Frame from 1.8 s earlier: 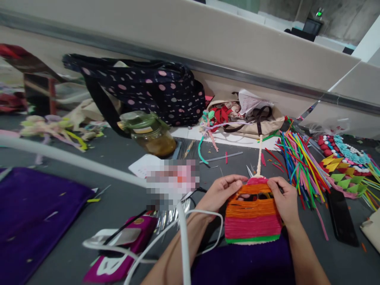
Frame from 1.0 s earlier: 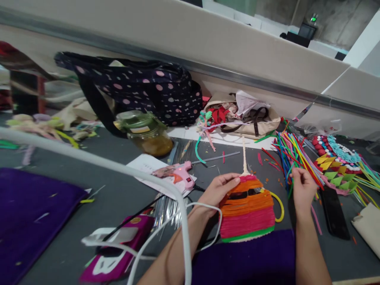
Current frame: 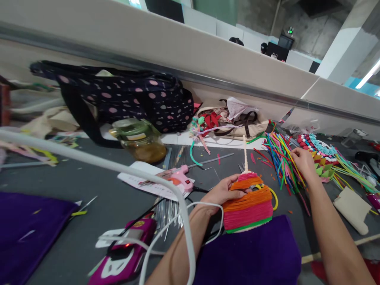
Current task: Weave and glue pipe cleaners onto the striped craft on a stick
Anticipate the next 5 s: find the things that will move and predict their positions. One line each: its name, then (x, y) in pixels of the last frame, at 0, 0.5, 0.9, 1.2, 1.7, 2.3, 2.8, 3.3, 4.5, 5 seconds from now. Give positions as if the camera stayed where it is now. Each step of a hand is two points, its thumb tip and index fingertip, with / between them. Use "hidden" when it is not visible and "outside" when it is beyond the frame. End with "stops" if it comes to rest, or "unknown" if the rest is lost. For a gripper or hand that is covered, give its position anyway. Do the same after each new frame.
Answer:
red pipe cleaner: hidden hidden hidden hidden hidden (330, 122) (340, 232) (300, 205) (275, 183) (274, 188)
left hand: (246, 196)/(250, 180) (247, 196)/(250, 182) (247, 196)/(250, 181) (246, 193)/(249, 180) (247, 192)/(250, 180) (246, 194)/(250, 180) (245, 196)/(251, 180) (244, 198)/(249, 183) (243, 194)/(241, 182) (242, 192)/(237, 177)
right hand: (292, 154)/(291, 156) (289, 156)/(289, 155) (285, 157)/(286, 159) (290, 149)/(290, 151) (295, 150)/(293, 152) (309, 137)/(309, 137) (310, 206)/(307, 193) (309, 206)/(301, 204) (269, 184)/(264, 183) (265, 188)/(264, 187)

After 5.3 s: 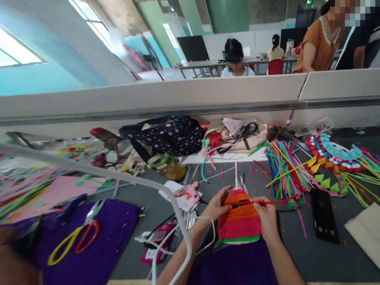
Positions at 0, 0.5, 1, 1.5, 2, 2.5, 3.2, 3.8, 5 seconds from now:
striped pipe cleaner craft on a stick: (239, 218) (239, 207) (232, 218) (215, 225) (229, 211) (239, 199) (240, 203) (239, 204) (236, 204)
red pipe cleaner: (265, 203) (265, 196) (251, 206) (237, 212) (242, 193) (258, 187) (247, 188) (241, 190) (235, 192)
scissors with yellow and red handles: (243, 186) (243, 186) (243, 186) (243, 200) (225, 187) (191, 193) stops
left hand: (232, 207)/(234, 188) (233, 192)/(234, 192) (214, 208)/(218, 208) (197, 220)/(200, 221) (204, 200)/(206, 203) (230, 188)/(232, 188) (232, 191)/(234, 193) (226, 197)/(229, 199) (221, 195)/(220, 195)
right hand: (254, 204)/(255, 203) (255, 198)/(256, 195) (256, 219)/(255, 208) (257, 210)/(255, 196) (245, 191)/(246, 185) (255, 188)/(258, 188) (252, 184)/(256, 186) (254, 183)/(256, 186) (249, 189)/(248, 187)

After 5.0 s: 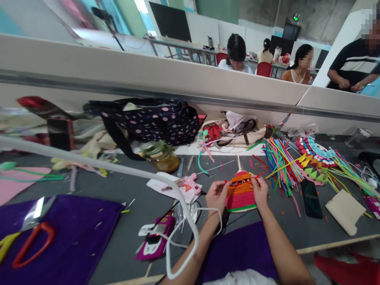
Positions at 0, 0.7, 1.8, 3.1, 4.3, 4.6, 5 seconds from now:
red pipe cleaner: (240, 181) (238, 180) (241, 188) (237, 189) stops
black smartphone: (312, 199) (312, 199) (308, 194) (255, 176) (244, 161) (234, 157) (228, 151)
left hand: (229, 184)/(226, 184) (236, 182)/(237, 182) (236, 188)/(238, 189) (233, 195)/(235, 196) (232, 201)/(235, 200) stops
right hand: (253, 179)/(250, 178) (243, 182)/(238, 179) (303, 197)/(319, 193) (267, 166)/(250, 166) (253, 153)/(241, 154) (240, 149)/(239, 148) (233, 144)/(234, 144)

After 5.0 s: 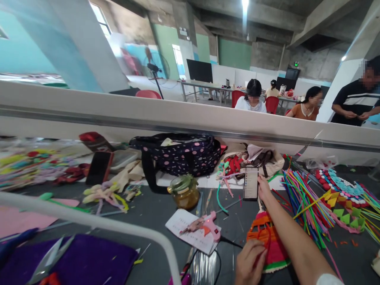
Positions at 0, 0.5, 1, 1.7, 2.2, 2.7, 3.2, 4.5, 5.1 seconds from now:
right hand: (255, 176)/(256, 175) (258, 179)/(256, 175) (251, 203)/(248, 197) (260, 193)/(255, 188) (256, 192)/(252, 185) (259, 188)/(255, 182) (260, 184)/(254, 178) (259, 184)/(253, 177) (262, 186)/(256, 178)

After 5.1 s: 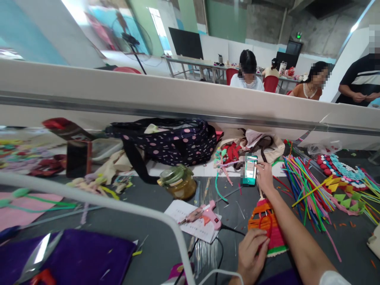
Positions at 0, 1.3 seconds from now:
right hand: (262, 173)/(255, 165) (272, 189)/(267, 183)

